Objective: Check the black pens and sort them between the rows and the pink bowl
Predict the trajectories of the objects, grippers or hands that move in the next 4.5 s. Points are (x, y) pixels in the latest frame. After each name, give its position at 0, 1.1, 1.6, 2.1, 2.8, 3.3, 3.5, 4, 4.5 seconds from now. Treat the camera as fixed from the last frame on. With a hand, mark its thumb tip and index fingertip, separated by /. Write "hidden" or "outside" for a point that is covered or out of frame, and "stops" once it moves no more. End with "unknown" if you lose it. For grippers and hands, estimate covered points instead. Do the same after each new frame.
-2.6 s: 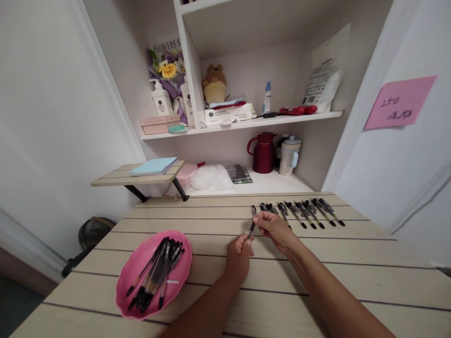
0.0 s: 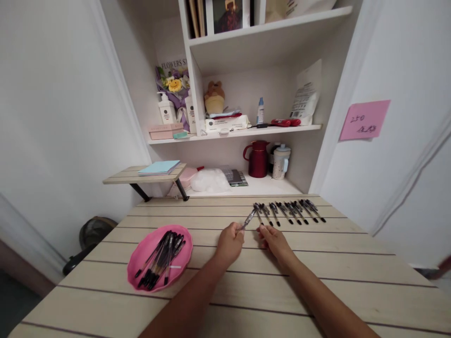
black gel pen: (245, 224) (170, 245) hidden hidden hidden hidden hidden hidden hidden
black gel pen: (259, 216) (259, 216) (258, 217) (240, 220) (232, 239) (240, 233) stops
left hand: (242, 232)/(245, 233) (173, 265)/(171, 236) (176, 262)/(165, 238) (230, 232)/(230, 230) (235, 228)/(237, 232) (244, 232)/(247, 236) (247, 234)/(249, 239) stops
right hand: (259, 225)/(259, 234) (255, 238)/(257, 245) (257, 229)/(258, 234) (246, 228)/(249, 235) (259, 211)/(262, 212) (255, 215)/(255, 218) (252, 214)/(252, 214) (245, 220)/(247, 222) (245, 220)/(244, 222)

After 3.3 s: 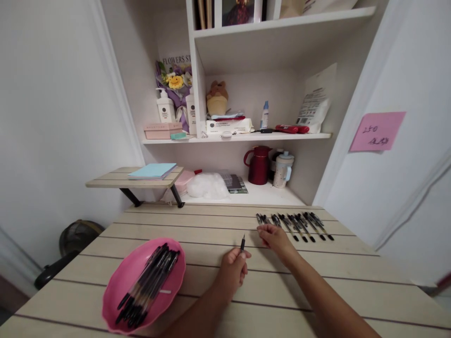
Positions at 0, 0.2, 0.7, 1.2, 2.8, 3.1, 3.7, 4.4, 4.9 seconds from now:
clear and black pen cap: (259, 219) (259, 219) (259, 219) (259, 219) (259, 219) (253, 221) (242, 225) (250, 234) (249, 243)
left hand: (247, 253)/(249, 257) (250, 256)/(252, 261) (250, 259)/(253, 263) (249, 259)/(252, 262) (250, 260)/(252, 264) (250, 259)/(253, 263) (248, 256)/(252, 261) (250, 258)/(253, 263) (250, 260)/(249, 267)
right hand: (257, 230)/(258, 234) (256, 231)/(256, 231) (248, 239)/(250, 241) (249, 240)/(246, 240) (247, 241)/(248, 245) (250, 224)/(252, 233) (244, 227)/(245, 229) (249, 235)/(251, 228) (247, 246)/(248, 239)

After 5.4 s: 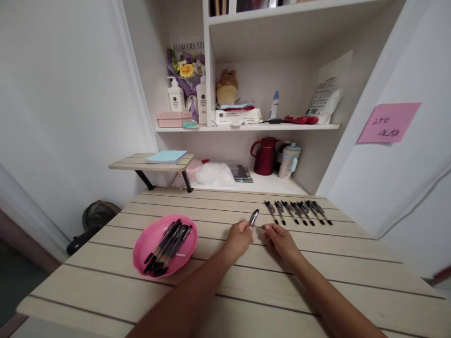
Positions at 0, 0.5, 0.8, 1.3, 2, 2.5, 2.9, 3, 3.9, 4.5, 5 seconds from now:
black gel pen: (249, 224) (166, 230) (166, 233) hidden hidden hidden hidden hidden hidden hidden hidden
black gel pen: (273, 214) (273, 214) (273, 214) (272, 214) (239, 234) (239, 235) (246, 240) (252, 237) stops
clear and black pen cap: (254, 215) (173, 221) (171, 225) hidden hidden hidden hidden hidden hidden hidden hidden
left hand: (253, 229)/(256, 232) (168, 232)/(167, 235) (167, 237)/(164, 237) (167, 233)/(166, 230) (243, 222)/(244, 226) (244, 223)/(244, 229) (254, 231)/(255, 237) (258, 237)/(259, 242) stops
right hand: (264, 226)/(264, 231) (262, 237)/(263, 242) (262, 238)/(262, 242) (270, 227)/(271, 232) (254, 232)/(257, 239) (272, 210)/(276, 211) (271, 217)/(271, 222) (270, 218)/(270, 222) (263, 219)/(263, 225) (264, 218)/(259, 219) (263, 218)/(262, 222)

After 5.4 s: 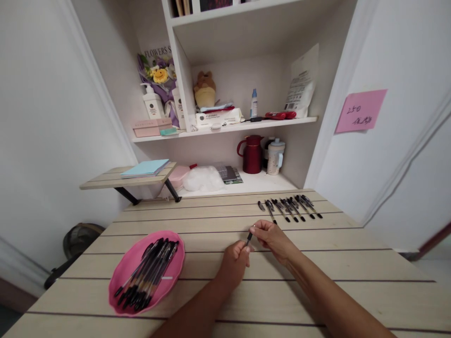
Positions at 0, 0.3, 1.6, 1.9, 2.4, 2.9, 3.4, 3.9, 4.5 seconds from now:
black gel pen: (247, 243) (247, 244) (245, 242) (242, 240) (243, 239) (244, 239) (244, 243) (241, 235) (146, 253)
clear and black pen cap: (261, 206) (261, 206) (261, 206) (257, 208) (251, 212) (250, 218) (247, 227) (246, 223) (153, 242)
left hand: (249, 249)/(252, 255) (249, 249)/(252, 256) (248, 248)/(252, 253) (245, 243)/(249, 249) (246, 244)/(249, 249) (247, 245)/(250, 251) (247, 247)/(249, 253) (240, 238)/(245, 241) (146, 254)/(145, 256)
right hand: (251, 228)/(254, 231) (250, 229)/(253, 232) (249, 225)/(248, 227) (260, 204)/(259, 202) (250, 216)/(253, 218) (246, 221)/(246, 218) (242, 233)/(250, 238) unknown

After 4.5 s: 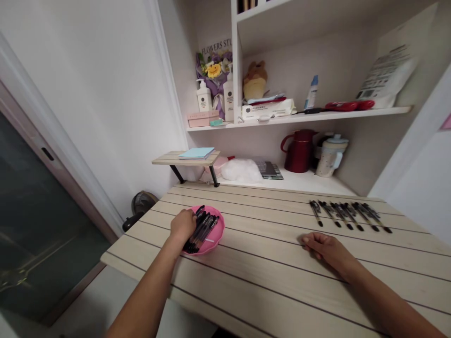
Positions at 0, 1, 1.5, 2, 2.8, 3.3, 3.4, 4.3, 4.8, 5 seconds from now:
black gel pen: (316, 214) (313, 210) (276, 224) (279, 224) (292, 226) (295, 226) stops
left hand: (196, 216)/(194, 219) (266, 233)/(267, 229) (276, 216)/(279, 222) (279, 216)/(282, 224) (294, 228)/(297, 235) (296, 231)/(300, 238) stops
right hand: (302, 240)/(305, 245) (313, 217)/(316, 222) (299, 224)/(304, 229) (321, 208)/(319, 204) (321, 217)/(323, 219) (306, 208)/(307, 207) (305, 209)/(306, 208) (303, 213)/(299, 215) (304, 216)/(305, 220) (303, 217)/(302, 218)

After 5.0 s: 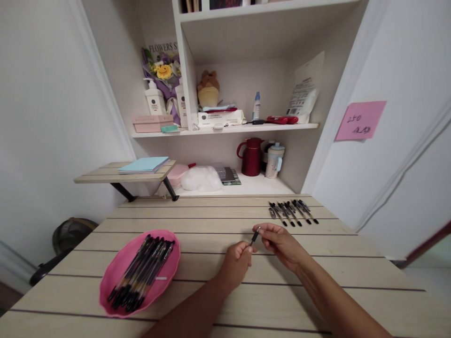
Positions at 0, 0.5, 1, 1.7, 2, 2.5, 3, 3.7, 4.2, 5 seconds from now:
clear and black pen cap: (272, 213) (272, 213) (272, 213) (272, 213) (272, 213) (271, 217) (270, 222) (268, 227) (265, 232) (264, 239)
right hand: (257, 231)/(256, 231) (256, 230)/(259, 233) (257, 230)/(256, 232) (255, 231)/(258, 234) (257, 225)/(255, 225) (271, 217)/(267, 215) (265, 222)/(268, 224) (259, 230)/(260, 230) (257, 236)/(255, 236) (255, 237)/(259, 245)

